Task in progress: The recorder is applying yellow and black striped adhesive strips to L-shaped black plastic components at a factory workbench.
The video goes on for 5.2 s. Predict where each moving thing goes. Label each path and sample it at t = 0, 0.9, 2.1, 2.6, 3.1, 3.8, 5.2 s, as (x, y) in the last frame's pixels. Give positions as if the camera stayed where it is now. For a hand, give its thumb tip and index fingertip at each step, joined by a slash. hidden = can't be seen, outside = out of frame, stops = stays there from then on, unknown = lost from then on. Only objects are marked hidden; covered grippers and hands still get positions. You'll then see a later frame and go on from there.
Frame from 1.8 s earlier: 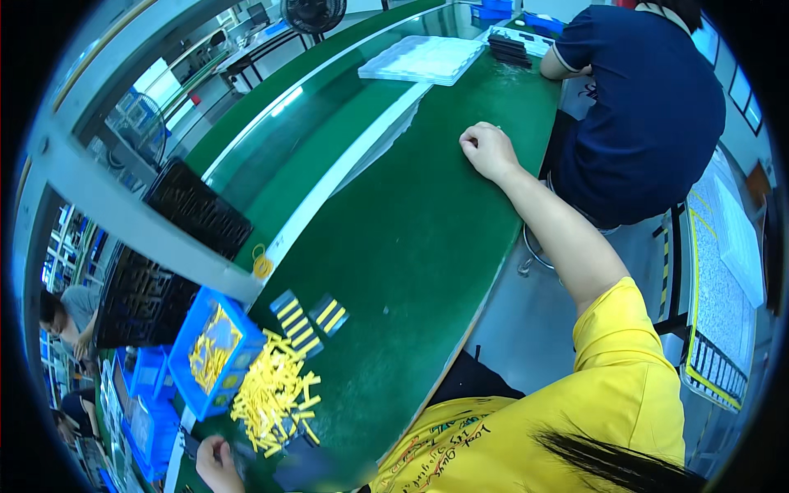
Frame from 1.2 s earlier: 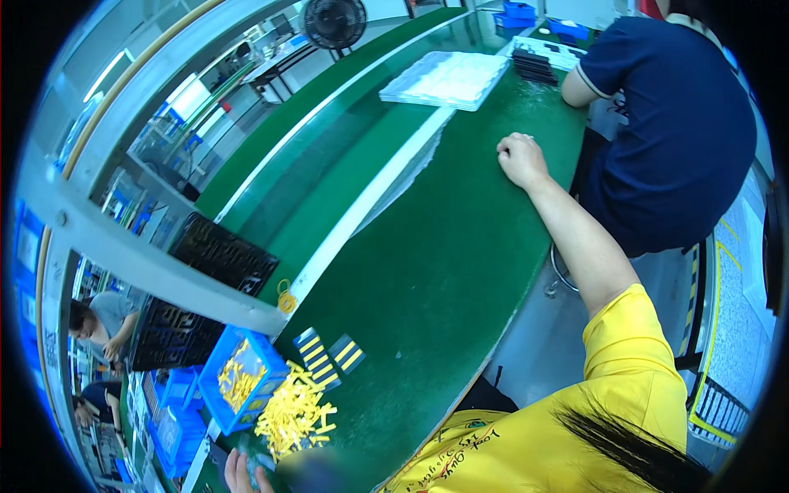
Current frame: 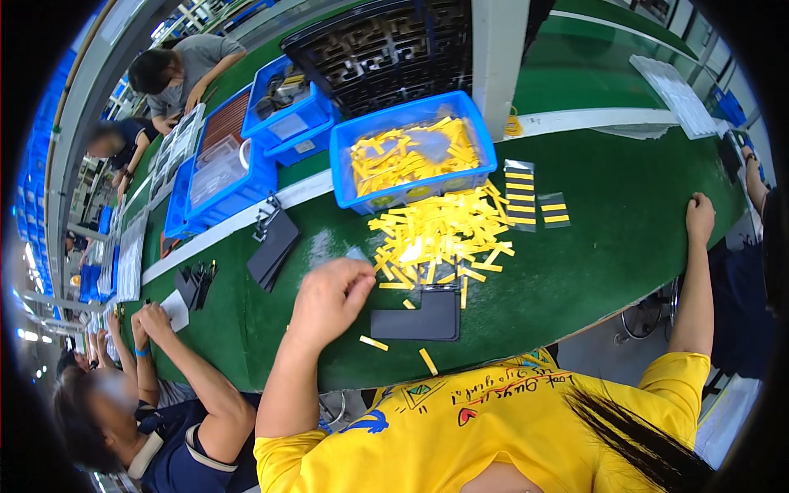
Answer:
stack of black L-shaped plastic components: (730, 154) (730, 154) (726, 153) (723, 158) (675, 176) (644, 190) (646, 188)
left hand: (369, 280)/(367, 273) (548, 308)/(556, 283) (563, 282)/(567, 253) (569, 279)/(578, 250) (596, 277)/(607, 253) (560, 324)/(567, 303) (492, 377)/(510, 349)
right hand: (696, 199)/(698, 195) (715, 183)/(718, 179) (724, 170)/(738, 171) (718, 179)/(733, 174) (677, 215)/(697, 190) (659, 228)/(660, 174) (653, 197)/(664, 150)

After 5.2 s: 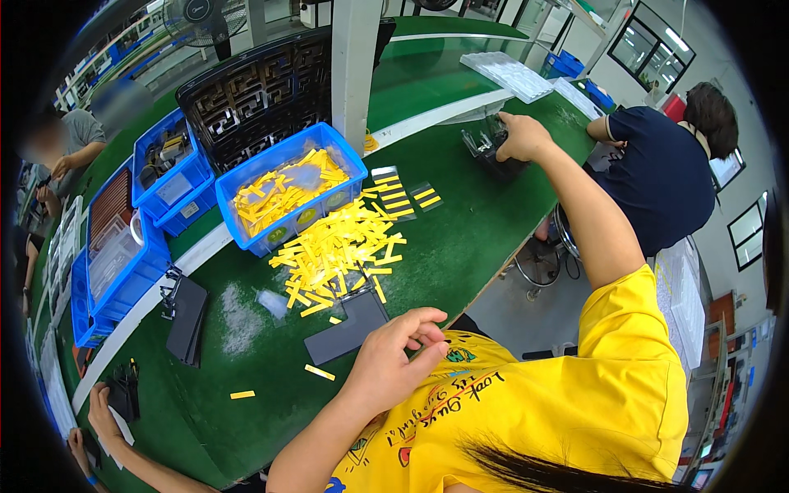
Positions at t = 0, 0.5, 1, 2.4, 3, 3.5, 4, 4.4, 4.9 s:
bunch of black L-shaped plastic components: hidden (453, 210) (306, 274) (279, 269) (271, 272) (279, 267) (280, 267) (282, 272) (283, 262)
left hand: (442, 348)/(442, 317) (392, 299)/(339, 244) (298, 312)/(269, 252) (243, 306)/(245, 264) (239, 307)/(227, 275) (246, 305)/(232, 275) (250, 306)/(236, 276) (254, 306)/(237, 275) unknown
right hand: (504, 157)/(502, 119) (491, 233)/(425, 135) (348, 296)/(253, 195) (331, 249)/(277, 205) (347, 182)/(342, 154) (346, 185)/(336, 174) (345, 183)/(338, 179) (347, 188)/(338, 172) (340, 189)/(331, 183)

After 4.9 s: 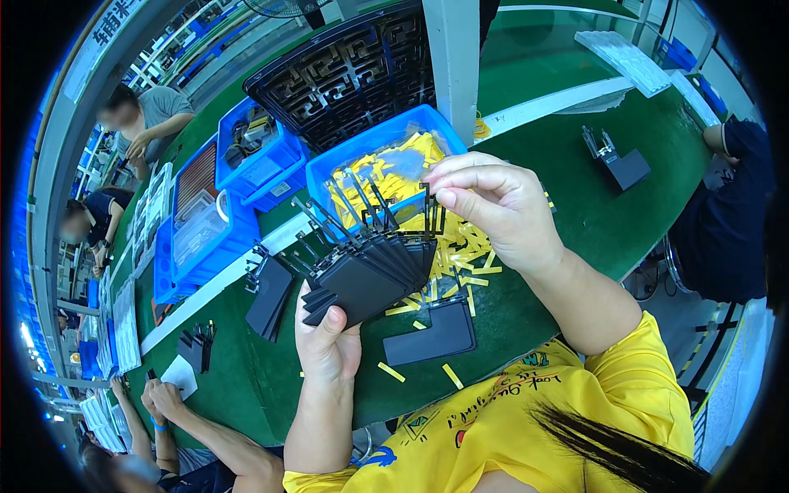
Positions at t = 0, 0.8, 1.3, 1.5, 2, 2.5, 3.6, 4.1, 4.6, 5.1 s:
bunch of black L-shaped plastic components: (369, 274) (372, 273) (374, 273) (376, 274) (394, 281) (395, 281) (400, 287) stops
right hand: (440, 198)/(430, 190) (439, 201)/(431, 188) (441, 200)/(431, 200) (443, 195)/(434, 193) (440, 203)/(430, 193) (443, 204)/(432, 197) (446, 201)/(435, 194) (442, 212)/(423, 203) (442, 206)/(429, 205) (446, 219)/(425, 203)

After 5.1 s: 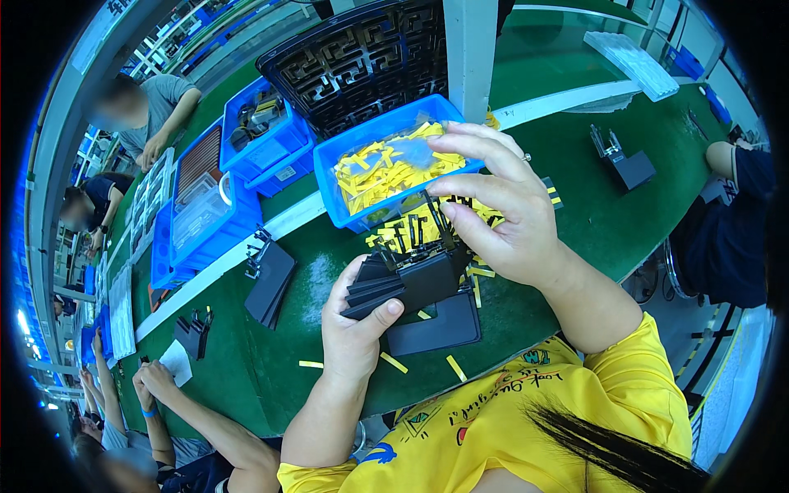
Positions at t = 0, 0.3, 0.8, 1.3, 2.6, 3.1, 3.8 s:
bunch of black L-shaped plastic components: (413, 276) (409, 276) (410, 276) (415, 278) (396, 270) (401, 271) (386, 268)
left hand: (403, 300)/(374, 254) (402, 298)/(377, 252) (401, 298)/(378, 254) (408, 300)/(380, 253) (354, 297)/(352, 253) unknown
right hand: (459, 205)/(439, 187) (446, 215)/(436, 203) (444, 209)/(435, 205) (446, 199)/(428, 187) (483, 221)/(462, 204) (469, 238)/(451, 215) (503, 197)/(494, 165)

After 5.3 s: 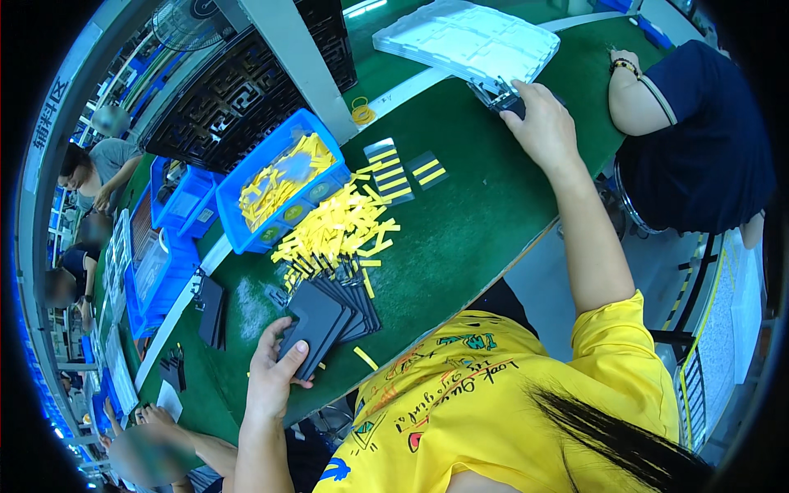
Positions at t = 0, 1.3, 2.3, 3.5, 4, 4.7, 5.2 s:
single black L-shaped plastic component: hidden (307, 264) (264, 287) (292, 286) (295, 281) (279, 299) (274, 302)
left hand: (303, 341)/(295, 326) (286, 306)/(290, 254) unknown
right hand: (505, 114)/(513, 89) (327, 255)/(272, 195) (288, 200)/(274, 189) (280, 232)/(265, 221) (276, 219)/(264, 194) (294, 304)/(321, 281) (295, 305)/(324, 282)

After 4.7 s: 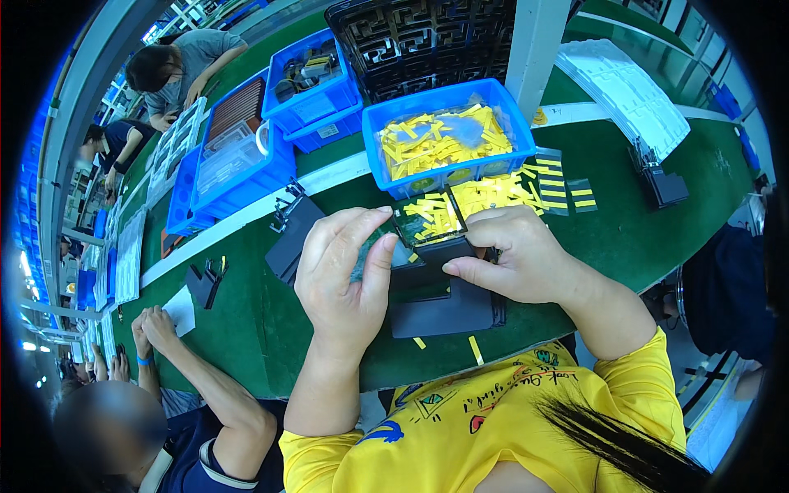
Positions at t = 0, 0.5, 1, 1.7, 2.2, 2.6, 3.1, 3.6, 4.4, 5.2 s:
stack of white plastic trays: (624, 97) (624, 97) (624, 97) (624, 97) (624, 93) (613, 83) (632, 63) (739, 118) (205, 155) (119, 174)
black molded plastic tray: (434, 43) (434, 43) (434, 43) (434, 43) (434, 43) (434, 43) (434, 43) (434, 43) (434, 43) (449, 85)
left hand: (390, 234)/(382, 212) (389, 237)/(386, 219) (388, 236)/(388, 226) (418, 278)/(411, 264) (439, 337)/(419, 300) (431, 341)/(429, 290) (432, 344)/(428, 301) (450, 329)/(436, 298) (458, 341)/(442, 289) (450, 308)/(431, 273)
right hand: (450, 273)/(490, 261) (448, 275)/(493, 262) (446, 273)/(491, 263) (477, 255)/(494, 254) (661, 138)/(671, 139) (652, 132)/(657, 135) (670, 99)/(667, 100) (751, 257)/(743, 221) (325, 88)/(336, 86) (516, 66)/(519, 68)

